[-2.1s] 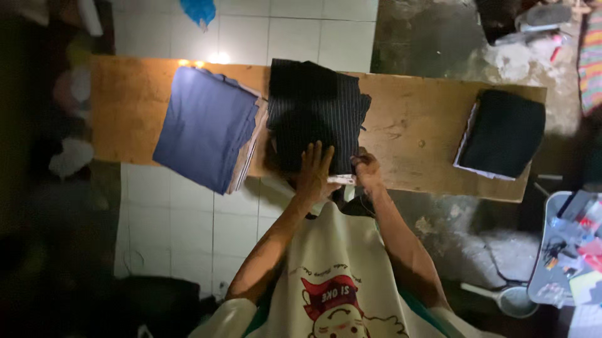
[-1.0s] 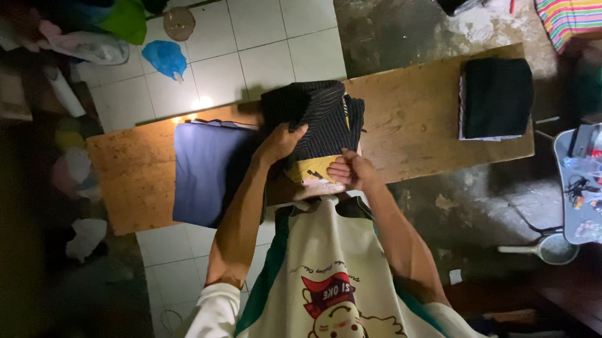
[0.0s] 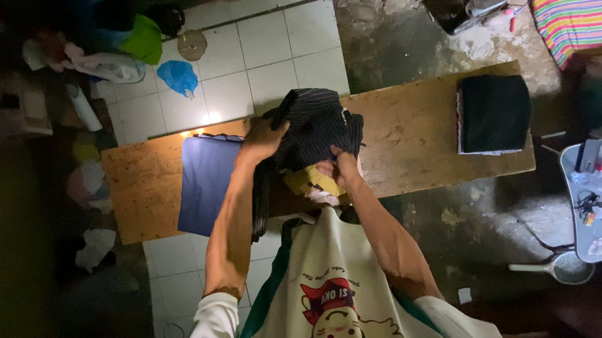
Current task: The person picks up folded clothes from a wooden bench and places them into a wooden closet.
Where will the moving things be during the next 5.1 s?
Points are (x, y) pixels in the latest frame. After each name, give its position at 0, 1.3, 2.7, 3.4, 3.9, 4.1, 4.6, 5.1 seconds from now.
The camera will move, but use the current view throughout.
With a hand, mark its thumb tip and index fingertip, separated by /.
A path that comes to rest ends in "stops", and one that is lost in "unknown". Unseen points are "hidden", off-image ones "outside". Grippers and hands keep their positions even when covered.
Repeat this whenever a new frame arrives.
black pinstriped folded garment: (313, 129) (310, 139) (337, 139) (338, 144) (359, 156) (379, 156) (418, 143) (421, 143)
left hand: (288, 121)/(279, 122) (293, 158)/(290, 148) (313, 153)/(306, 149) (328, 164)/(310, 152) (294, 121)/(316, 125) (344, 137)/(344, 135) (389, 156)/(378, 146) (392, 141)/(367, 143)
right hand: (336, 149)/(330, 147) (329, 119)/(310, 127) (314, 165)/(307, 184) (353, 168)/(345, 170) (380, 178)/(379, 172) (404, 176)/(403, 175) (447, 155)/(448, 146) (452, 138)/(451, 148)

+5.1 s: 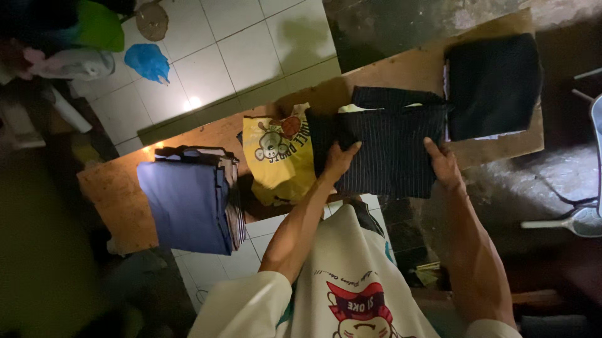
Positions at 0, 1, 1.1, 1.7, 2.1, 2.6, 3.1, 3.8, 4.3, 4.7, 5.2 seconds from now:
black pinstriped folded garment: (390, 146) (420, 220) (432, 239) outside outside outside outside outside outside outside outside
left hand: (361, 142)/(338, 139) (393, 207)/(391, 175) (409, 222)/(412, 190) (493, 323)/(503, 299) outside/(540, 329) outside outside outside outside outside outside
right hand: (425, 139)/(429, 144) (457, 237)/(460, 222) (465, 263)/(471, 248) outside outside outside outside outside outside outside outside

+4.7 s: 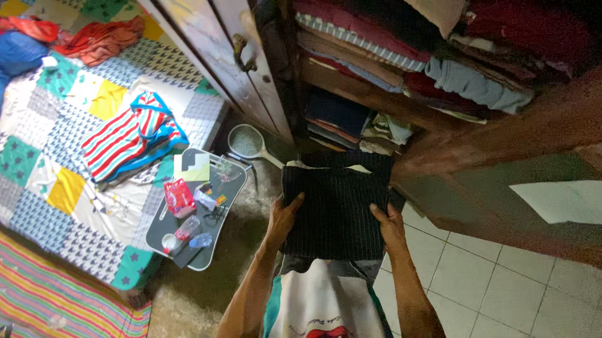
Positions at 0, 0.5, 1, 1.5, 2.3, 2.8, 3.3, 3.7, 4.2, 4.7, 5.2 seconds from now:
black pinstriped folded garment: (335, 207) (335, 163) (336, 139) (340, 130) (355, 104) (346, 112) (347, 102) (347, 105) (347, 114) stops
left hand: (302, 194)/(303, 195) (306, 147)/(304, 152) (311, 124)/(313, 123) (316, 108)/(318, 108) (335, 55)/(335, 48) (351, 81)/(352, 70) (353, 72)/(352, 64) (353, 72)/(352, 63) (343, 105)/(337, 100) stops
right hand: (371, 206)/(372, 195) (367, 166)/(374, 161) (363, 145)/(375, 146) (368, 136)/(382, 130) (397, 87)/(406, 83) (364, 84)/(372, 77) (359, 75)/(361, 68) (363, 86)/(363, 76) (366, 95)/(364, 85) (360, 98)/(360, 88) (358, 116)/(359, 112)

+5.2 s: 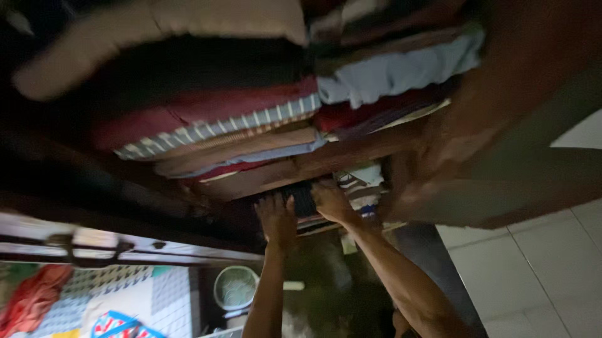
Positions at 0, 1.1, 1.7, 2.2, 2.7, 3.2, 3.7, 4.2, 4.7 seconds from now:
left hand: (290, 198)/(277, 192) (392, 296)/(387, 281) (506, 309)/(491, 300) outside outside outside outside unknown
right hand: (313, 192)/(311, 187) outside outside outside outside outside outside outside unknown

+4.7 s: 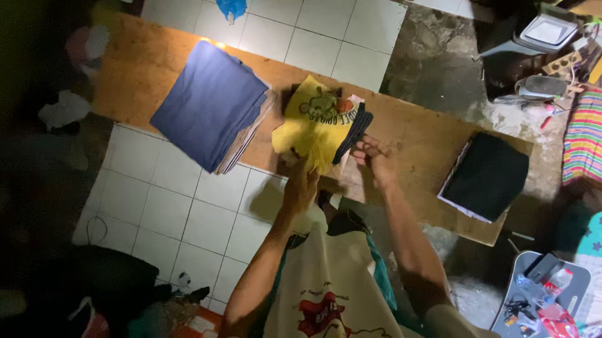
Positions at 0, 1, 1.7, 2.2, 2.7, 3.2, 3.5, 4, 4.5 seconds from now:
yellow cartoon-print shirt: (313, 124) (312, 116) (302, 127) (352, 128) (408, 155) (413, 151) (410, 148) (405, 149) (404, 145)
left hand: (318, 168)/(309, 153) (332, 149)/(322, 124) (300, 110)/(297, 107) (368, 165)/(369, 126) (383, 156)/(372, 146) (388, 151)/(386, 145) (377, 158)/(378, 140) (378, 159)/(380, 146) (329, 157)/(335, 134)
right hand: (367, 143)/(363, 136) (343, 96)/(348, 87) (329, 113)/(320, 112) (373, 120)/(357, 121) (423, 130)/(405, 121) (448, 144)/(433, 130) (456, 159)/(440, 148) (434, 159)/(431, 153) (383, 160)/(378, 155)

